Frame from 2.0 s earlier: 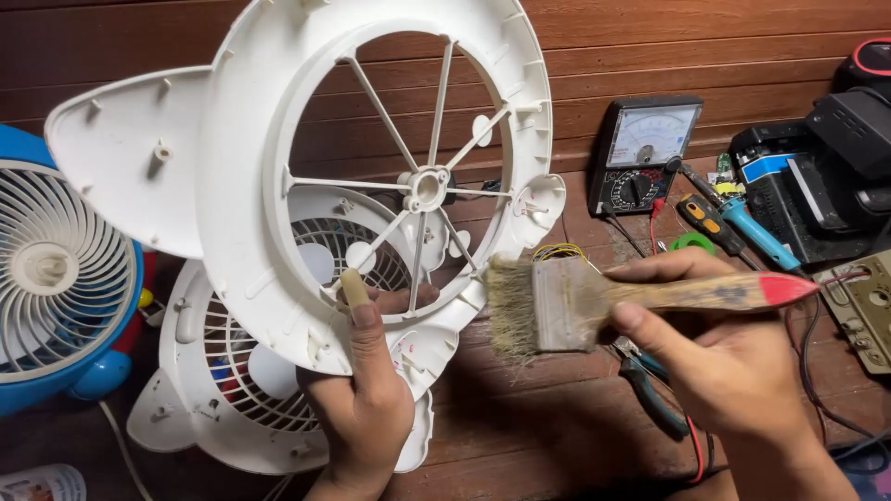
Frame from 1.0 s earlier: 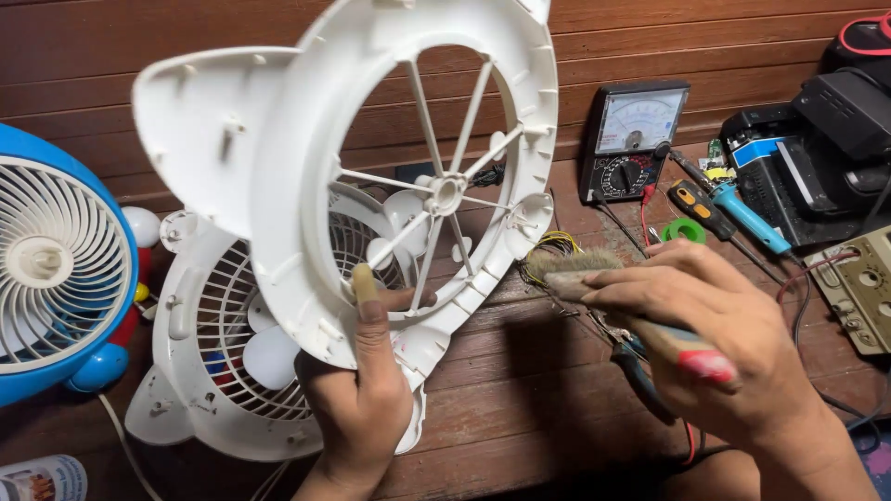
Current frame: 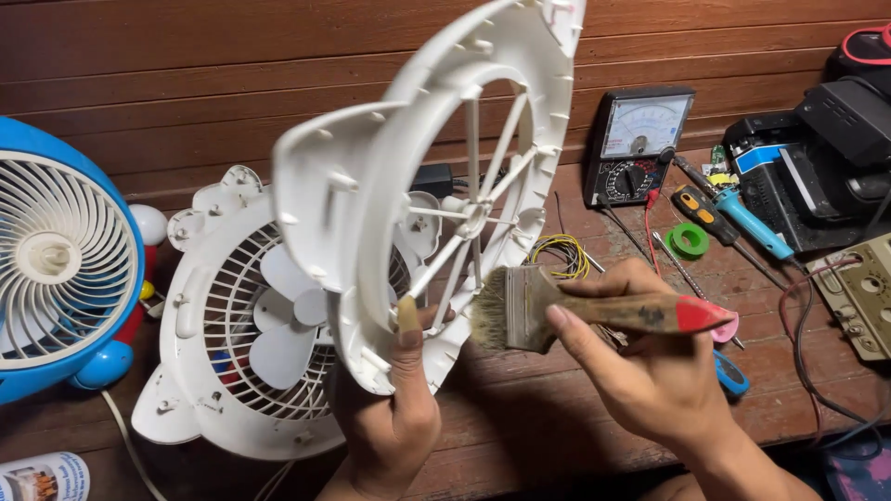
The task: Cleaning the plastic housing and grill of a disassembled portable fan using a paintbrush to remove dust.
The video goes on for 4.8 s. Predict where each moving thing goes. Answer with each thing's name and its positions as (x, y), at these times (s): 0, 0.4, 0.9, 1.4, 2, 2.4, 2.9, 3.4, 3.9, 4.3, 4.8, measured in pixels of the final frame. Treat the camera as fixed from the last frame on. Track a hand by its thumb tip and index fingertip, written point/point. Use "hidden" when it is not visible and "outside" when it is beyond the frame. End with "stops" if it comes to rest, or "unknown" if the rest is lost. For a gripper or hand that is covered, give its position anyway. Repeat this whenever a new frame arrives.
white cat-eared spoked fan cover: (472, 218) (420, 189) (433, 193) (467, 216) (451, 209) (410, 194) (463, 214) (412, 187) (486, 232) (422, 195) (483, 225)
wooden paintbrush with red tip: (585, 310) (659, 281) (693, 259) (582, 294) (585, 306) (685, 257) (617, 247) (697, 235) (632, 248) (672, 245) (643, 248)
left hand: (414, 320)/(361, 276) (350, 291)/(397, 290) (361, 297)/(414, 306) (393, 308)/(419, 314) (371, 309)/(392, 283) (329, 293)/(321, 250) (381, 318)/(394, 289) (327, 290)/(387, 297) (397, 330)/(364, 293) (332, 300)/(392, 308) (389, 325)/(369, 293)
right hand: (559, 314)/(569, 297) (642, 283)/(640, 261) (669, 259)/(693, 234) (582, 305)/(560, 302) (587, 316)/(557, 312) (663, 256)/(677, 239) (610, 249)/(612, 242) (685, 226)/(692, 222) (617, 242)/(620, 245) (673, 224)/(669, 238) (629, 238)/(641, 235)

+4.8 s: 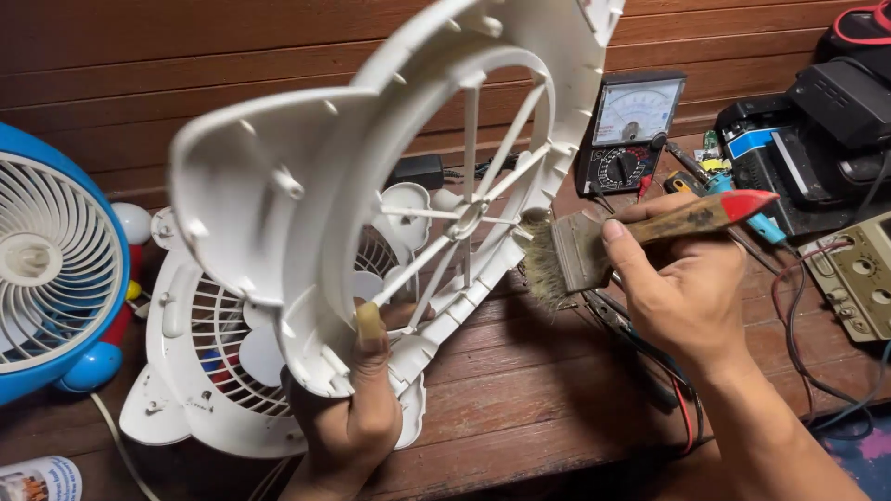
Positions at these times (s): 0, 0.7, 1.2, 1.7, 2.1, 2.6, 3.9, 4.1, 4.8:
white cat-eared spoked fan cover: (466, 217) (412, 190) (407, 184) (388, 178) (376, 173) (426, 191) (434, 194) (440, 193) (411, 183)
wooden paintbrush with red tip: (629, 237) (663, 229) (568, 253) (568, 276) (627, 263) (566, 305) (522, 406) (565, 327) (597, 287)
left hand: (373, 321)/(353, 289) (325, 300)/(380, 303) (326, 287)/(362, 278) (307, 285)/(304, 240) (294, 273)/(357, 279) (340, 291)/(383, 288) (345, 297)/(404, 303) (348, 296)/(406, 302) (322, 290)/(398, 298)
right hand: (615, 227)/(627, 223) (656, 214)/(667, 213) (558, 274)/(538, 263) (573, 294)/(550, 284) (601, 270)/(612, 259) (562, 319)/(533, 308) (522, 426)/(494, 412) (573, 339)/(546, 337) (582, 290)/(578, 287)

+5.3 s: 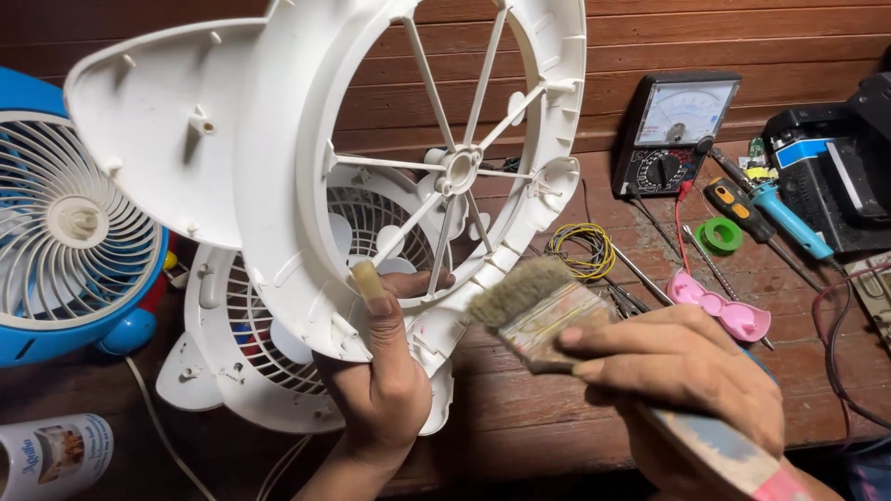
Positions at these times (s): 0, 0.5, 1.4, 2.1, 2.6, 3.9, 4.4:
white cat-eared spoked fan cover: (461, 168) (463, 171) (483, 179) (503, 206) (470, 188) (528, 239) (542, 246)
wooden paintbrush with red tip: (613, 369) (591, 385) (779, 241) (653, 277) (669, 284) (730, 242) (771, 232)
left hand: (375, 286)/(435, 286) (385, 288)/(373, 260) (377, 248)/(440, 284) (408, 283)/(446, 295) (366, 260)/(425, 286) (429, 285)/(435, 257) (446, 280)/(453, 254)
right hand: (619, 392)/(584, 377) (613, 445)/(559, 397) (783, 221)/(790, 229) (641, 256)/(651, 268) (669, 256)/(684, 268) (715, 231)/(723, 223) (765, 233)/(795, 214)

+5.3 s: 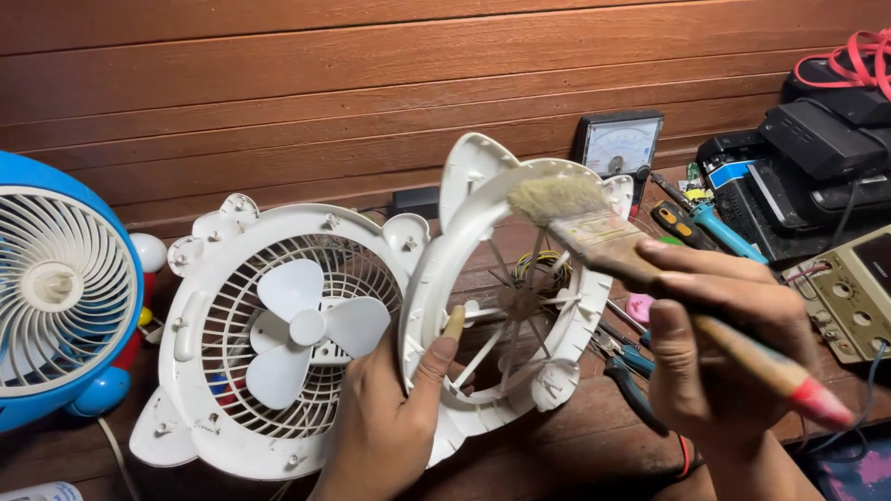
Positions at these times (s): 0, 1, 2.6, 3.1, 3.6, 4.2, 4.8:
white cat-eared spoked fan cover: (515, 303) (535, 323) (412, 215) (489, 281) (495, 289) stops
wooden paintbrush with red tip: (661, 283) (617, 354) (702, 242) (600, 325) (609, 329) (605, 322) (589, 301)
left hand: (446, 342)/(455, 312) (423, 354)/(406, 416) (231, 323)/(239, 307) (330, 301)/(367, 289) (330, 309)/(381, 304) (331, 306)/(385, 301) (330, 309)/(338, 274)
right hand: (668, 304)/(691, 288) (693, 420)/(647, 383) (731, 267)/(735, 253) (633, 343)/(593, 330) (620, 349)/(591, 338) (628, 353)/(603, 335) (645, 351)/(592, 325)

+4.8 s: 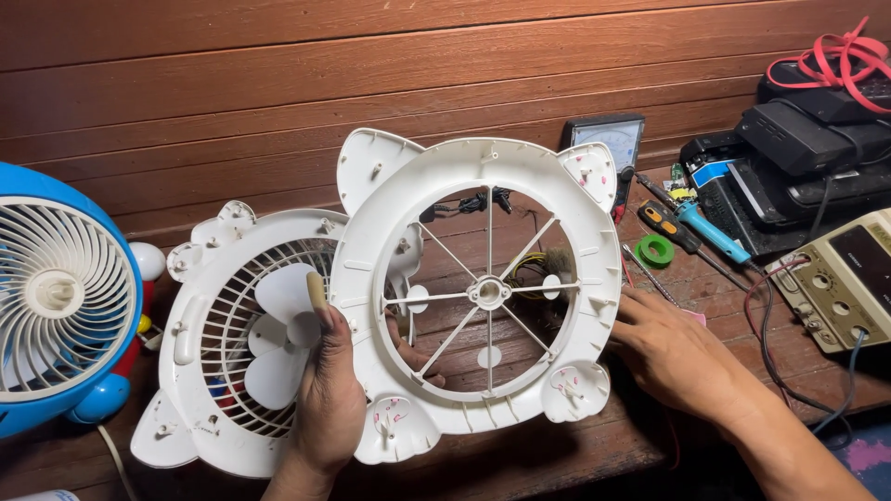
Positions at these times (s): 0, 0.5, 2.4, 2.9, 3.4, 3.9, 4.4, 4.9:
white cat-eared spoked fan cover: (489, 292) (518, 340) (444, 268) (441, 271) (469, 282) (503, 284) (535, 292) (642, 215)
wooden paintbrush with red tip: (578, 299) (582, 322) stops
left hand: (327, 311)/(334, 278) (357, 330)/(383, 314) (234, 358)/(252, 318) (248, 312)/(251, 314) (279, 308)/(327, 289) (342, 377)/(351, 408) (432, 348)/(414, 399) (153, 305)/(181, 281)
right hand: (636, 349)/(583, 324) (684, 270)/(677, 246) (645, 262)/(644, 253) (643, 253)/(649, 263) (683, 227)/(642, 222) (615, 277)/(604, 253) (750, 248)/(714, 219) (782, 344)/(762, 290)

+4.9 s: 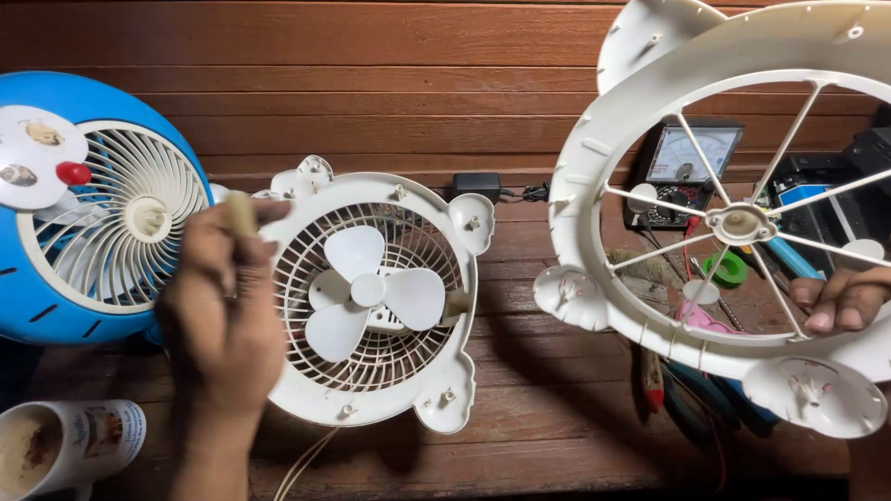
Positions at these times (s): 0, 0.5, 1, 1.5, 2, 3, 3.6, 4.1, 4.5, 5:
white cat-eared spoked fan cover: (739, 224) (748, 215) (688, 186) (509, 142) (492, 166) stops
wooden paintbrush with red tip: (649, 334) (649, 334) (649, 334) (649, 334) (649, 334) (642, 315) (752, 315) (731, 325) (731, 326) (743, 327)
white fan housing with grill and blades: (368, 291) (369, 293) (377, 311) (386, 319) (388, 321) (406, 318) (426, 318) (452, 342) (459, 347) (370, 300)
left hand: (258, 238)/(274, 221) (284, 265)/(273, 252) (289, 283)/(258, 284) (294, 281)/(269, 269) (293, 284)/(260, 283) (310, 284)/(274, 275) (323, 297)/(313, 266) (360, 340)/(360, 284) (370, 357)/(365, 268) (260, 257)/(274, 251)
right hand: (861, 383)/(847, 324) (857, 389)/(846, 326) (863, 252)/(795, 225) (650, 140)/(621, 150) (601, 139)/(603, 164) (670, 341)/(643, 328) (796, 304)/(813, 297) (736, 301)/(717, 313) (732, 310)/(703, 312) (731, 314)/(711, 315)

